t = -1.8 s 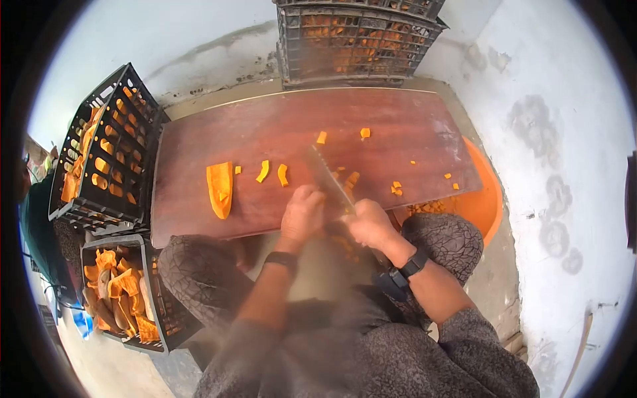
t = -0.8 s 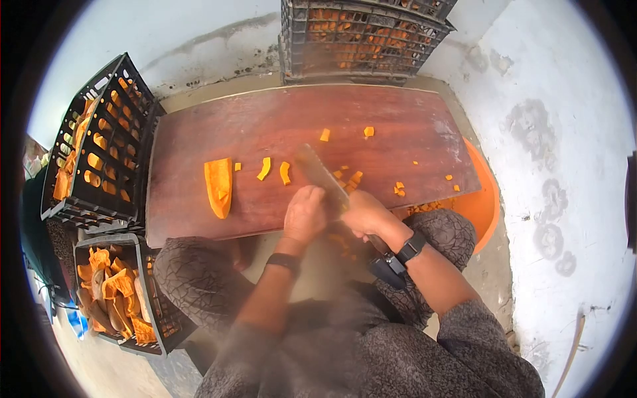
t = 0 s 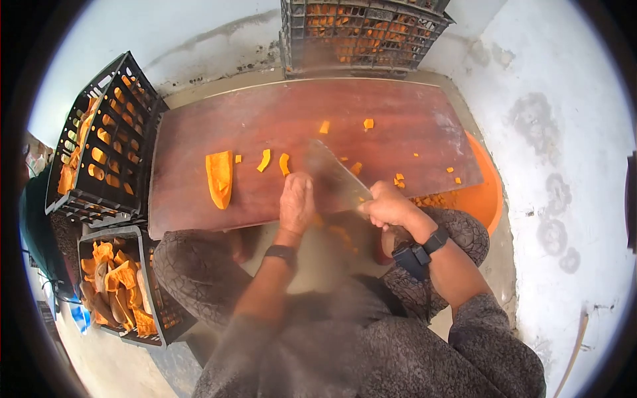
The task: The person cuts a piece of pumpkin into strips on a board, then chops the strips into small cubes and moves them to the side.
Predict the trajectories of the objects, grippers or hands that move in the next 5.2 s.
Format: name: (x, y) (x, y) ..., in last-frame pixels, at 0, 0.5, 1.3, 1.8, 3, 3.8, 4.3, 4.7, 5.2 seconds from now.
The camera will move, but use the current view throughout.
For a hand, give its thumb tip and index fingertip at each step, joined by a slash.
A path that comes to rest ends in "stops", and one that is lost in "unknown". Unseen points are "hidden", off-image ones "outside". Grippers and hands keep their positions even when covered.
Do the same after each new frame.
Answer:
steel cleaver: (340, 177) (349, 157) (346, 164) (331, 171) (327, 157) (323, 169) (315, 163) (332, 162) (318, 174)
orange pumpkin strip: (284, 164) (284, 159) (321, 181) (318, 182) (319, 181) hidden hidden (319, 184) hidden
left hand: (307, 182)/(309, 180) (296, 171)/(292, 158) (318, 191)/(323, 179) (317, 193)/(318, 183) (318, 193)/(318, 182) (316, 192)/(320, 184) (317, 191)/(320, 185) (318, 192)/(318, 186) (313, 195)/(314, 187)
right hand: (360, 207)/(367, 213) (366, 191)/(371, 199) (357, 201)/(366, 208) (347, 205)/(360, 211) (343, 192)/(350, 200) (350, 208)/(354, 208) (343, 201)/(346, 206) (346, 197)/(352, 208) (340, 210)/(349, 211)

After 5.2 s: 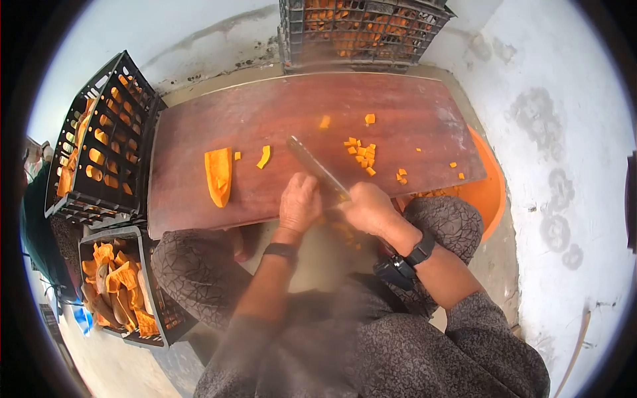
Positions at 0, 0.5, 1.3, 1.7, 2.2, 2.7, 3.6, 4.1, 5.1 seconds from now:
steel cleaver: (320, 170) (312, 165) (322, 166) (353, 146) (325, 152) (321, 159) (303, 165) (316, 162) (299, 164)
curved yellow-edged pumpkin strip: (265, 157) (265, 157) (266, 152) (271, 153) (293, 166) (313, 178) hidden hidden hidden
left hand: (314, 191)/(315, 183) (315, 187)/(316, 184) (284, 165)/(282, 151) (271, 163)/(270, 151) (289, 175)/(292, 166) (309, 185)/(312, 181) (308, 188)/(312, 182) (306, 188)/(311, 183) (301, 188)/(302, 184)
right hand: (342, 206)/(351, 208) (345, 204)/(348, 209) (342, 200)/(350, 208) (370, 172)/(379, 178) (341, 184)/(349, 194) (341, 193)/(353, 201) (338, 196)/(339, 193) (336, 199)/(345, 203) (335, 201)/(337, 205)

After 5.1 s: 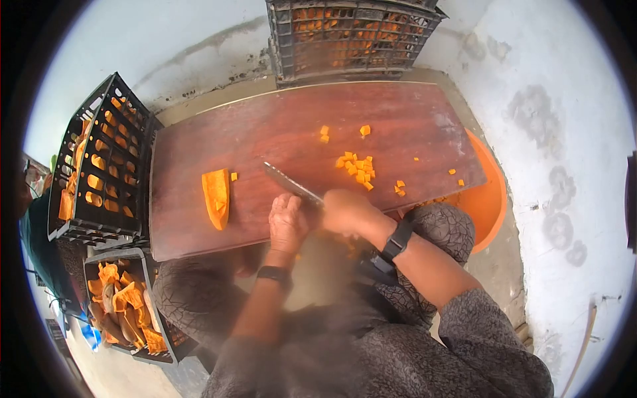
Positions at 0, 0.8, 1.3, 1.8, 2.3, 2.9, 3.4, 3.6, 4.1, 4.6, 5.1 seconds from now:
steel cleaver: (295, 185) (307, 186) (339, 166) (321, 181) (318, 183) (320, 179) (307, 190) (312, 182) (316, 181) (342, 164) (326, 177)
large pumpkin wedge: (216, 197) (216, 197) (217, 192) (259, 194) (275, 199) (286, 196) (282, 199) (286, 198) (286, 200) (288, 200) (296, 198)
left hand: (298, 207)/(299, 203) (255, 187)/(251, 172) (208, 200)/(203, 190) (257, 204)/(251, 186) (276, 218)/(267, 187) (293, 216)/(289, 189) (289, 209)/(291, 187) (289, 211)/(292, 191) (292, 215)/(294, 197) (295, 214)/(296, 197) (301, 211)/(304, 197)
right hand: (332, 220)/(335, 224) (327, 225)/(337, 232) (349, 203)/(352, 209) (340, 213)/(350, 215) (340, 210)/(354, 219) (342, 210)/(353, 213) (339, 216)/(345, 215) (336, 212)/(344, 211) (338, 210)/(350, 215) (350, 197)/(355, 201) (344, 210)/(353, 215)

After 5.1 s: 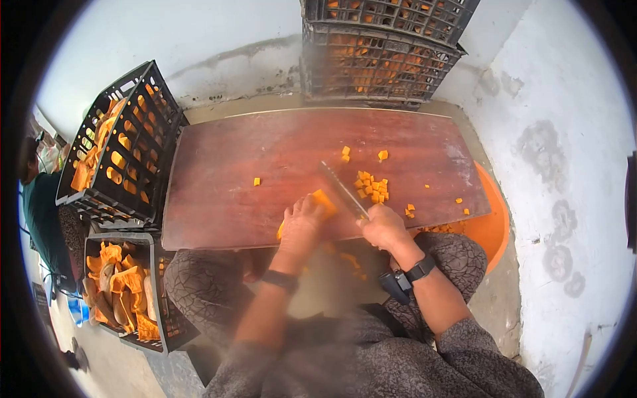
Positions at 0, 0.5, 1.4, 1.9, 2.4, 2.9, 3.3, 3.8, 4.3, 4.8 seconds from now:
steel cleaver: (345, 192) (343, 192) (337, 199) (333, 202) (326, 208) (326, 206) (327, 202) (317, 188) (315, 191) (317, 186)
left hand: (318, 221)/(322, 208) (324, 223)/(327, 210) (323, 224)/(324, 209) (323, 233)/(331, 206) (329, 237)/(326, 209) (329, 232)/(323, 210) (326, 227)/(327, 206) stops
right hand: (359, 223)/(366, 230) (358, 224)/(367, 226) (355, 231)/(365, 236) (348, 234)/(361, 237) (351, 239)/(359, 244) (353, 238)/(358, 241) (357, 233)/(359, 233) (347, 222)/(349, 221) (346, 223)/(348, 221) (347, 217)/(349, 217)

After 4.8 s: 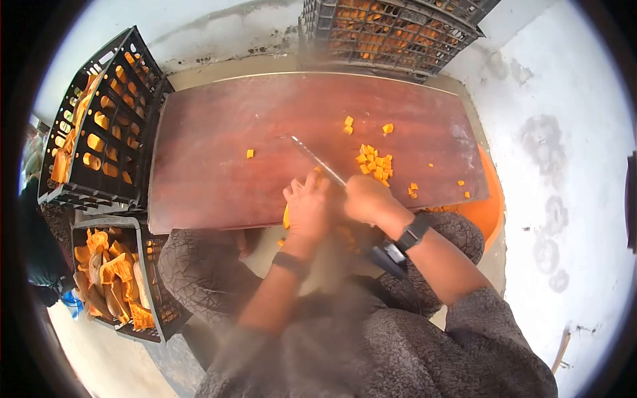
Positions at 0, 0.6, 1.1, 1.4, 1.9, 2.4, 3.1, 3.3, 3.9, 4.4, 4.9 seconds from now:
steel cleaver: (320, 162) (311, 163) (325, 156) (332, 159) (334, 177) (332, 181) (327, 170) (323, 169) (317, 165) (314, 167) (329, 162)
right hand: (353, 199)/(353, 198) (343, 196)/(345, 192) (354, 194)/(354, 200) (357, 199)/(360, 200) (359, 213)/(370, 214) (359, 219)/(367, 218) (358, 206)/(360, 204) (354, 207)/(358, 202) (346, 197)/(351, 195) (343, 203)/(348, 201) (356, 202)/(356, 204)

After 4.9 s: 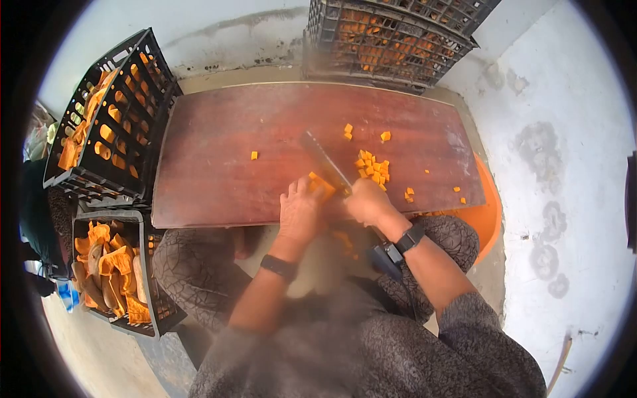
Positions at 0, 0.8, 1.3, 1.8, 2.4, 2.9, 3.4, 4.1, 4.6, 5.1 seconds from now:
steel cleaver: (328, 164) (326, 178) (326, 174) (321, 171) (313, 167) (314, 170) (312, 171) (320, 162) (323, 176) (323, 174)

